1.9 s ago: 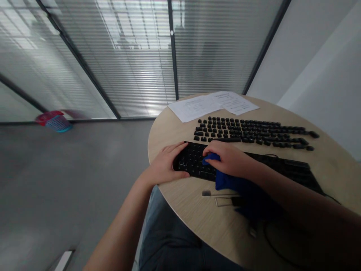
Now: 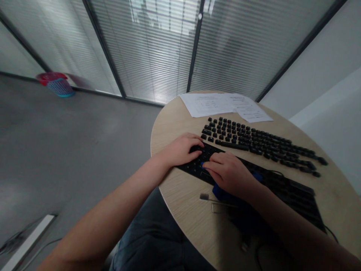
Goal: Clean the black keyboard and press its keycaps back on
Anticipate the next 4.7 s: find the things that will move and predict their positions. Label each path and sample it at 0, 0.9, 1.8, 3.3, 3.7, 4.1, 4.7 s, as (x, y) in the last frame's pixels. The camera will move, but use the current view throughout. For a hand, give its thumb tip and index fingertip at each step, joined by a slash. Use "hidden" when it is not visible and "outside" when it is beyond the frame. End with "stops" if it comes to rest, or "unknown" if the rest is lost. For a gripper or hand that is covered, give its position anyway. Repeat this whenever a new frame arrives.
blue cleaning cloth: (238, 200) (236, 200) (238, 202) (235, 196) (245, 202) stops
right hand: (208, 168)/(205, 170) (207, 168)/(207, 167) (203, 174)/(201, 176) (219, 159)/(211, 154) (219, 162)/(216, 162) (215, 170)/(211, 169) (223, 172)/(217, 173)

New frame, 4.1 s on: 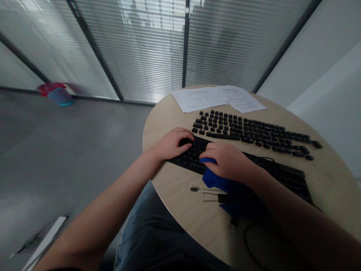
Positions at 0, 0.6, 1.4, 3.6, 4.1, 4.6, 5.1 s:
blue cleaning cloth: (232, 189) (234, 188) (234, 189) hidden (278, 191) (267, 173) (264, 182)
left hand: (191, 146)/(194, 142) (191, 146)/(195, 143) (191, 146)/(195, 143) (186, 137)/(188, 137) (192, 143)/(194, 139) (196, 154)/(201, 138) (195, 156)/(200, 138)
right hand: (205, 162)/(201, 161) (212, 162)/(207, 164) (210, 167)/(207, 171) unknown

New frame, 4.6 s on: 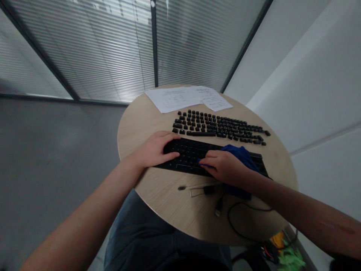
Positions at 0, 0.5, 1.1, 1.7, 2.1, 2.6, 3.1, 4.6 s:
blue cleaning cloth: (240, 162) (238, 169) (240, 171) (239, 177) (237, 176) (237, 178) (238, 178) (236, 176)
right hand: (203, 166)/(201, 166) (204, 167)/(200, 169) (206, 165)/(201, 167) (203, 139)/(200, 139) (197, 141)/(193, 142) (192, 149)/(191, 152) (193, 149)/(191, 151) (196, 142)/(193, 144)

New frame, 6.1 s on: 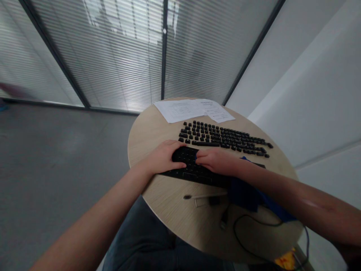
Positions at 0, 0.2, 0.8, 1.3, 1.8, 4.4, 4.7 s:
blue cleaning cloth: (245, 190) (244, 189) (242, 189) (241, 190) (240, 191) hidden outside
left hand: (185, 165)/(187, 146) (185, 166)/(186, 146) (185, 166)/(187, 147) (185, 166)/(187, 147) (185, 167)/(187, 148) (155, 133)/(158, 139) (157, 128)/(161, 140)
right hand: (201, 164)/(199, 167) (201, 161)/(197, 164) (198, 155)/(191, 155) (189, 157)/(186, 156) (190, 159)/(188, 161) unknown

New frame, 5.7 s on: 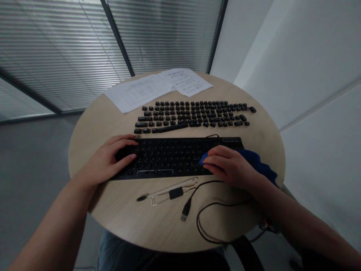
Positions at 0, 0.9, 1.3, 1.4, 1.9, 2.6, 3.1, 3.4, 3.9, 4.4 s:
blue cleaning cloth: (248, 160) (239, 165) (238, 165) (237, 165) (230, 170) (222, 170) (219, 169) (208, 186) (209, 172) (201, 173)
right hand: (206, 166)/(203, 166) (196, 174)/(195, 178) (196, 175)/(194, 178) (197, 172)/(193, 174) (183, 168)/(178, 166) (178, 177)/(180, 181) (176, 179)/(174, 181) (179, 179)/(174, 181) (173, 178)/(174, 180) (160, 181)/(166, 185)

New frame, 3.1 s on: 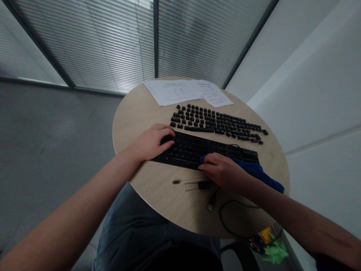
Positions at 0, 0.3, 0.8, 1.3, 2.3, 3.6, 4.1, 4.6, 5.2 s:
blue cleaning cloth: (248, 169) (244, 177) (239, 169) (233, 168) (234, 194) hidden (288, 178) (282, 173) (267, 163)
left hand: (174, 142)/(176, 138) (173, 142)/(176, 138) (173, 142)/(176, 138) (172, 142)/(175, 138) (172, 143)/(175, 139) (166, 127)/(164, 127) (171, 137)/(170, 132) stops
right hand: (204, 170)/(201, 172) (215, 168)/(208, 170) (202, 169)/(201, 172) (192, 169)/(194, 174) (195, 172)/(195, 175) unknown

